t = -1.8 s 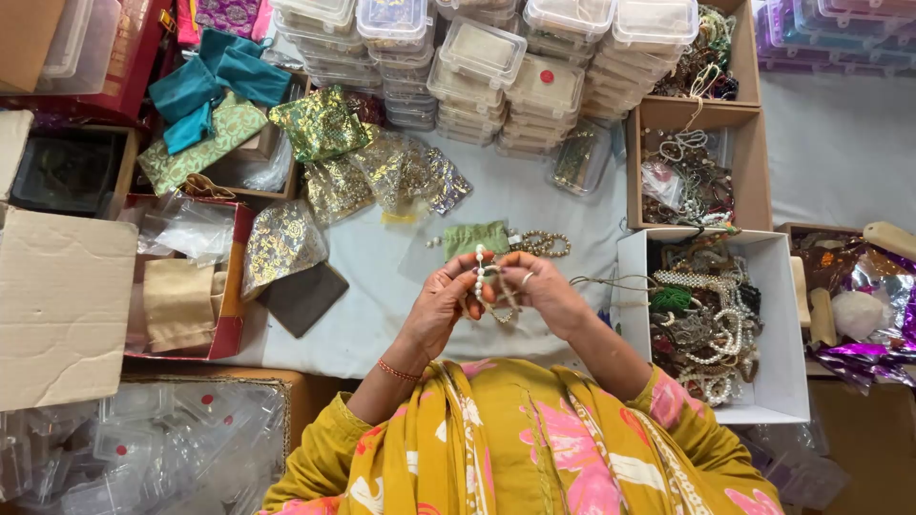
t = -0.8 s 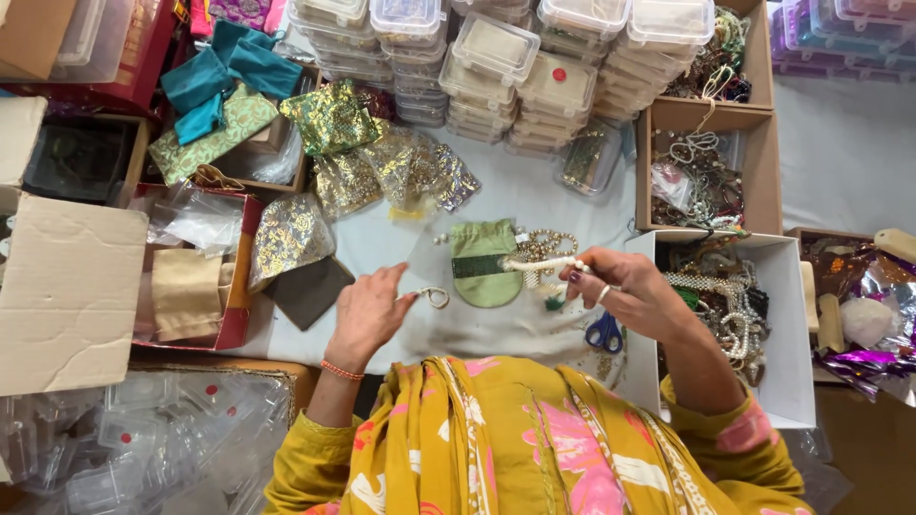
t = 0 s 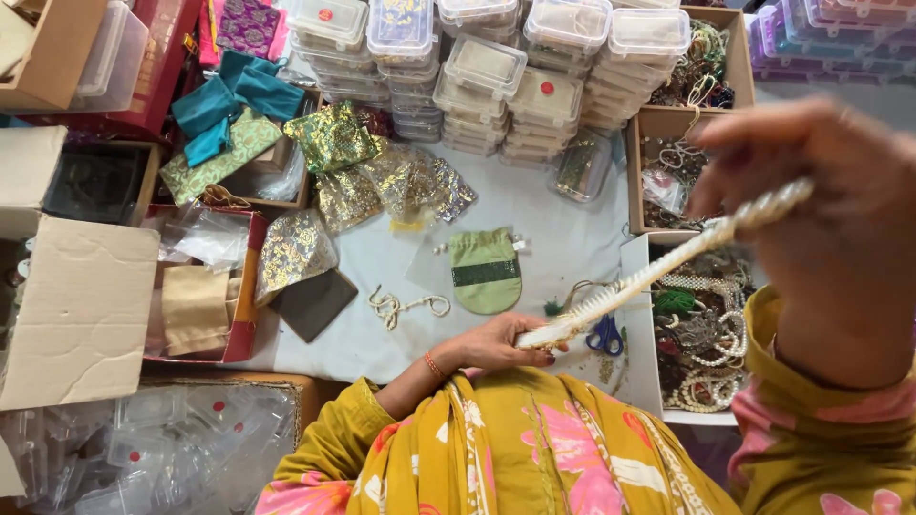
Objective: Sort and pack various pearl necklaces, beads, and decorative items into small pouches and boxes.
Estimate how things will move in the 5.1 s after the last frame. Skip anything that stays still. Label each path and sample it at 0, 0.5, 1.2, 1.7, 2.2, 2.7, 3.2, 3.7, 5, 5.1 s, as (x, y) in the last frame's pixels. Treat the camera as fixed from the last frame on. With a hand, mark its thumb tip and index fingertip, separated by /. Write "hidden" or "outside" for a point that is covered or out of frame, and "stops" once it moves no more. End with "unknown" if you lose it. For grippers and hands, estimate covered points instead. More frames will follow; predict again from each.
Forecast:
white and gold pearl necklace: (601, 305) (503, 254) (487, 278) (461, 284) (500, 278) (499, 265) (432, 274) (435, 258) (471, 293) (473, 292)
left hand: (548, 365)/(565, 351) (437, 271)/(442, 260) (445, 242)/(486, 235) (432, 233)/(471, 225) (503, 256)/(505, 252) (451, 257)/(475, 256) (409, 246)/(431, 240) (433, 262)/(424, 219) (271, 171)/(263, 171) (272, 169)/(266, 169)
right hand: (728, 179)/(717, 151) (739, 165)/(708, 136) (511, 205)/(509, 202) (468, 279)/(457, 253) (512, 251)/(476, 263) (525, 228)/(494, 238) (443, 277)/(443, 249) (445, 241)/(423, 231) (482, 262)/(464, 262) (484, 262)/(465, 262)

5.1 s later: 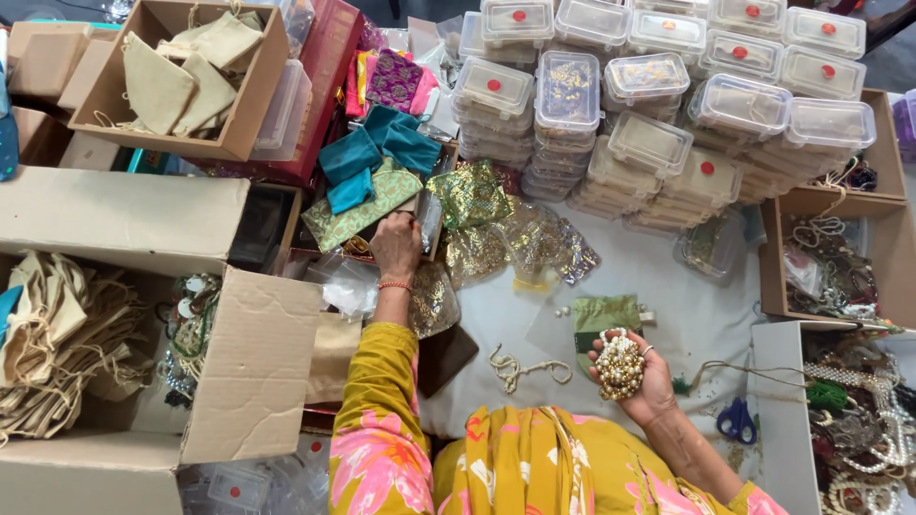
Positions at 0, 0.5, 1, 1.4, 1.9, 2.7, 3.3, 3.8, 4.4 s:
white and gold pearl necklace: (620, 365) (625, 368) (635, 371) (657, 369) (648, 378) (647, 385) (640, 366) (604, 372) (607, 374)
small clear plastic bag: hidden hidden hidden hidden hidden (535, 311) (562, 283) (586, 326) (571, 296)
left hand: (413, 220)/(407, 219) (413, 217)/(408, 221) (426, 228)/(421, 227) (494, 324)/(486, 318) (473, 263)/(491, 234) (489, 296)/(493, 251) (538, 284)/(541, 282) (585, 345)/(577, 344) (569, 322)/(566, 325)
right hand: (633, 335)/(612, 332) (640, 337)/(616, 335) (650, 339)/(625, 338) (676, 338)/(653, 335) (664, 347)/(640, 346) (664, 354)/(641, 353) (658, 334)/(633, 334) (603, 339)/(592, 342) (608, 344)/(596, 341)

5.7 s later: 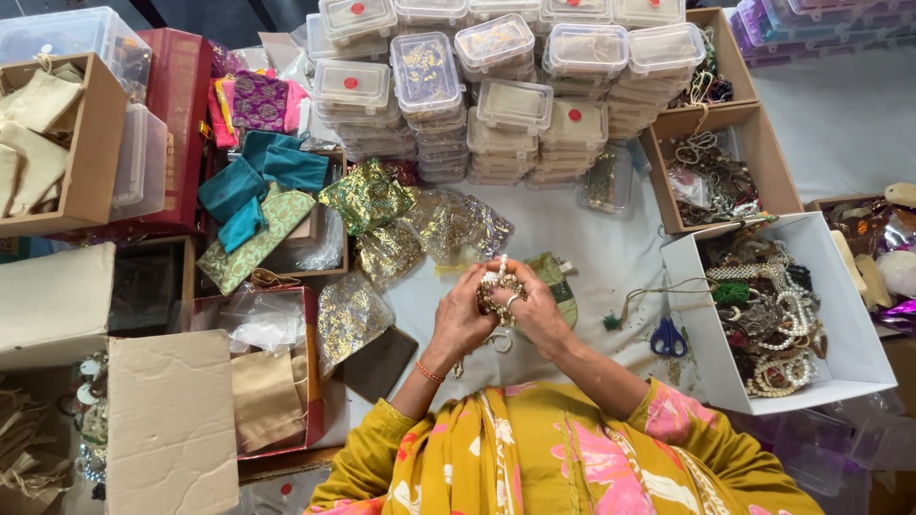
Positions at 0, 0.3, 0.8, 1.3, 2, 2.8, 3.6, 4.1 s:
white and gold pearl necklace: (498, 293) (494, 293) (505, 303) (498, 345) (516, 313) (506, 314) (520, 329) (517, 325)
small clear plastic bag: (487, 286) (491, 290) (512, 297) (501, 331) (521, 288) (508, 286) (522, 304) (517, 317)
left hand: (496, 310)/(490, 264) (493, 304)/(482, 250) (493, 322)/(502, 266) (478, 353)/(531, 336) (505, 308)/(514, 287) (482, 285)/(492, 290) (501, 311)/(513, 294) (495, 300)/(509, 290)
right hand: (496, 292)/(489, 268) (506, 306)/(496, 281) (556, 291)/(543, 276) (523, 347)/(519, 332) (562, 278)/(545, 287) (553, 280)/(537, 285) (538, 301)/(527, 281) (540, 300)/(534, 297)

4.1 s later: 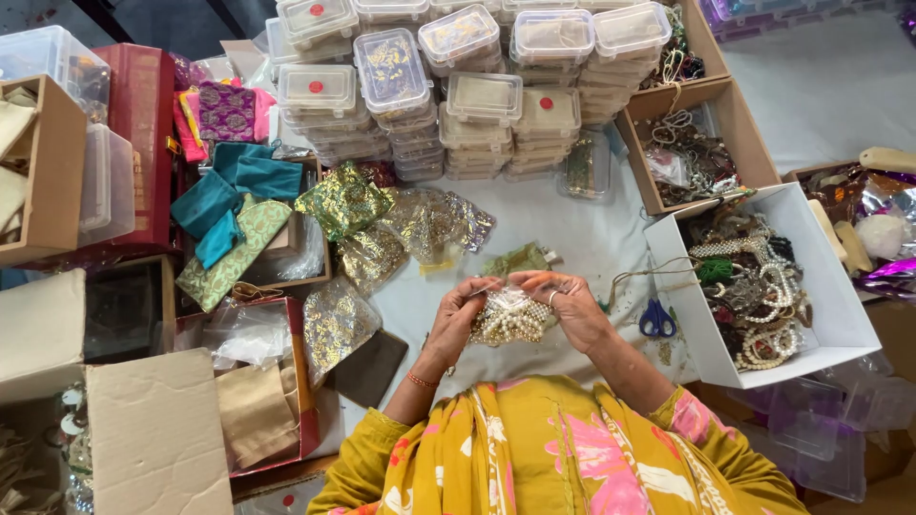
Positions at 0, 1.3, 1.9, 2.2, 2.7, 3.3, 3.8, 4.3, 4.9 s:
white and gold pearl necklace: (510, 319) (487, 312) (539, 294) (625, 271) (675, 286) (626, 291) (625, 279) (591, 279) (593, 302)
green drawstring pouch with dark band: (521, 267) (521, 267) (521, 267) (562, 291) (557, 288) (572, 301) (576, 312) (579, 280) (584, 295)
small clear plastic bag: (510, 310) (487, 311) (539, 293) (625, 271) (675, 286) (626, 291) (625, 279) (591, 279) (593, 302)
left hand: (486, 295)/(499, 284) (469, 297)/(474, 293) (517, 302)/(514, 277) (510, 261)/(510, 254) (514, 264)/(511, 259) (528, 282)/(525, 292) (537, 316)/(541, 309) (561, 299)/(537, 269) (543, 311)/(541, 290)
right hand: (531, 292)/(525, 289) (515, 327)/(511, 290) (573, 301)/(556, 268) (645, 274)/(639, 249) (693, 287)/(687, 268) (642, 291)/(632, 273) (644, 278)/(633, 257) (611, 282)/(605, 260) (604, 305)/(592, 285)

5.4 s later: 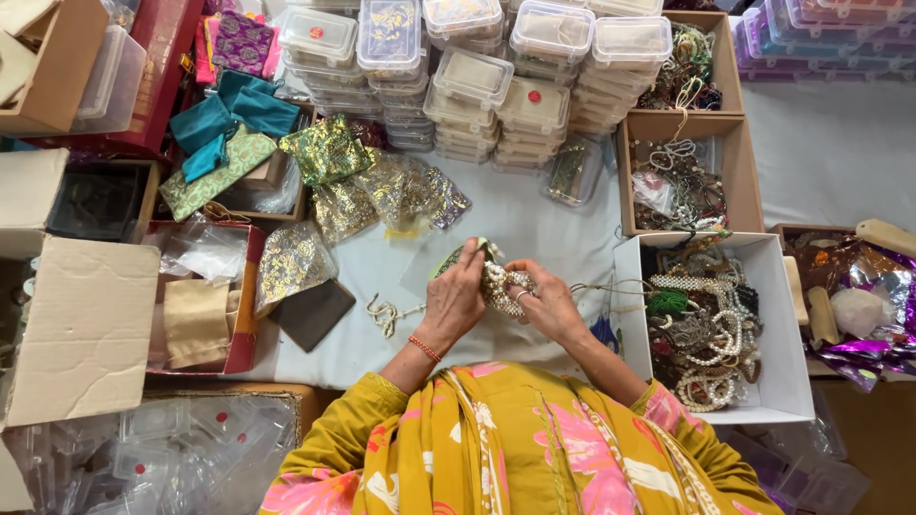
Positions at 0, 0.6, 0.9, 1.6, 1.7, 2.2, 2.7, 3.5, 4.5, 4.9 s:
green drawstring pouch with dark band: (464, 262) (467, 263) (473, 268) (486, 291) (488, 283) (498, 283) (499, 271) (487, 263) (480, 261) (444, 280)
small clear plastic bag: (426, 267) (426, 267) (426, 267) hidden hidden hidden hidden hidden hidden (470, 268)
left hand: (470, 283)/(475, 249) (478, 293)/(491, 255) (483, 298)/(492, 253) (466, 294)/(492, 269) (466, 277)/(465, 252) (469, 264)/(474, 236) (468, 277)/(464, 278) (421, 261)/(423, 270) (477, 249)/(456, 236) (459, 281)/(455, 266)
right hand: (509, 288)/(506, 270) (508, 294)/(508, 256) (505, 286)/(510, 266) (518, 292)/(515, 280) (519, 294)/(521, 285) (522, 287)/(521, 284) (538, 276)/(533, 271) (569, 250)/(562, 255) (532, 302)/(529, 296) (522, 302)/(521, 293)

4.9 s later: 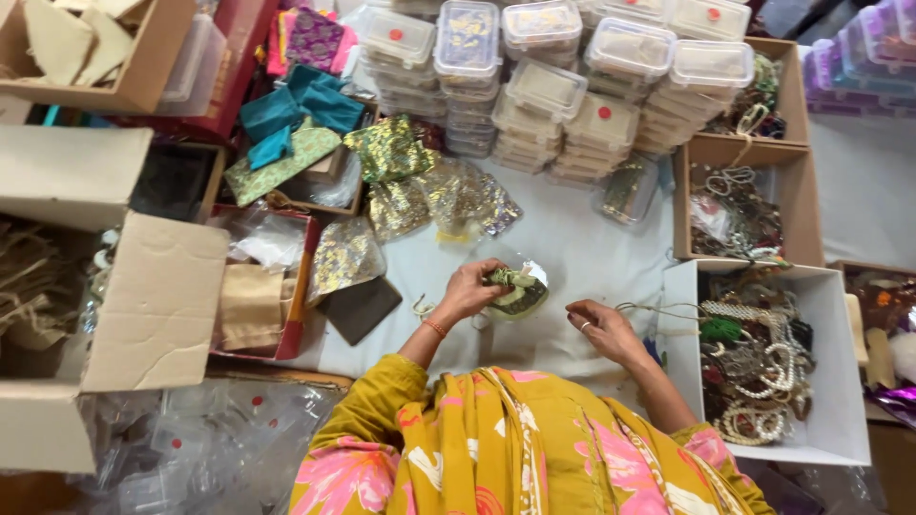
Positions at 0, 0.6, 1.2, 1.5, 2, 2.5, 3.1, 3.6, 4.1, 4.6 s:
green drawstring pouch with dark band: (517, 290) (366, 245) (357, 236) stops
white and gold sparkly pouch: (346, 256) (346, 256) (346, 256) (346, 256) (348, 249) (356, 239) (474, 309) (442, 275) (507, 262) (517, 268)
small clear plastic bag: (524, 279) (409, 301) (381, 295) (407, 287) (449, 274) (489, 261) hidden hidden (375, 281) (341, 230)
left hand: (510, 291)/(506, 275) (362, 230)/(360, 207) (369, 294)/(348, 265) (377, 308)/(371, 301) (346, 287)/(365, 250) (309, 226)/(322, 220) (441, 288)/(444, 274) (411, 256)/(414, 255) (361, 261)/(355, 242) (321, 235)/(321, 218)
right hand: (572, 318)/(570, 308) (530, 317)/(530, 309) (481, 318)/(481, 309) (474, 316)/(473, 309) (488, 293)/(479, 285) (519, 269)/(512, 266) (470, 277)/(459, 271) (499, 260)/(481, 254) (527, 269)/(524, 264) (538, 280)/(537, 281)

